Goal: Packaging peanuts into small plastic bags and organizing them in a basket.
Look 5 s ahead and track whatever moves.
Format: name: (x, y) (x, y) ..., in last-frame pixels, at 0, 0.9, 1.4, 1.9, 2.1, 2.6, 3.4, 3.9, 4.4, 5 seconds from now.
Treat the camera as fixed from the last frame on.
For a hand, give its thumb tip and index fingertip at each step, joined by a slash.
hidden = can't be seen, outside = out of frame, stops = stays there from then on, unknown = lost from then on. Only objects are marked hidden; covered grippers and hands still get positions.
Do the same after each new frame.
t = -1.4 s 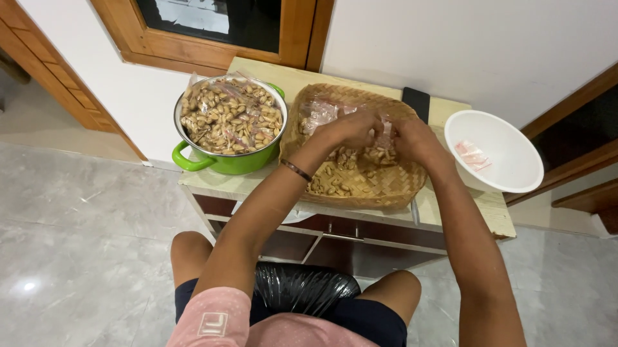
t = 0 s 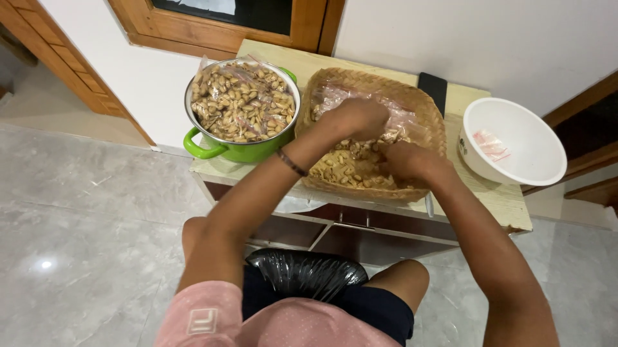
small clear bag of peanuts: (207, 78) (207, 78) (209, 77) (206, 63) (278, 81) (361, 135) (387, 139) (394, 140) stops
left hand: (374, 134)/(373, 135) (332, 166)/(343, 162) (214, 74)/(192, 72) (191, 53)/(197, 57) (267, 74)/(275, 84) (361, 117)/(361, 123) (348, 136)/(348, 126) (350, 129)/(352, 130) (354, 121)/(366, 114) (363, 165)/(378, 145)
right hand: (381, 179)/(385, 173) (368, 169)/(351, 164) (386, 165)/(375, 153) (384, 156)/(376, 143) (371, 132)/(367, 110) (380, 130)/(373, 123) (398, 144)/(398, 140) (397, 136)/(395, 136) (410, 131)/(406, 120) (399, 165)/(405, 153)

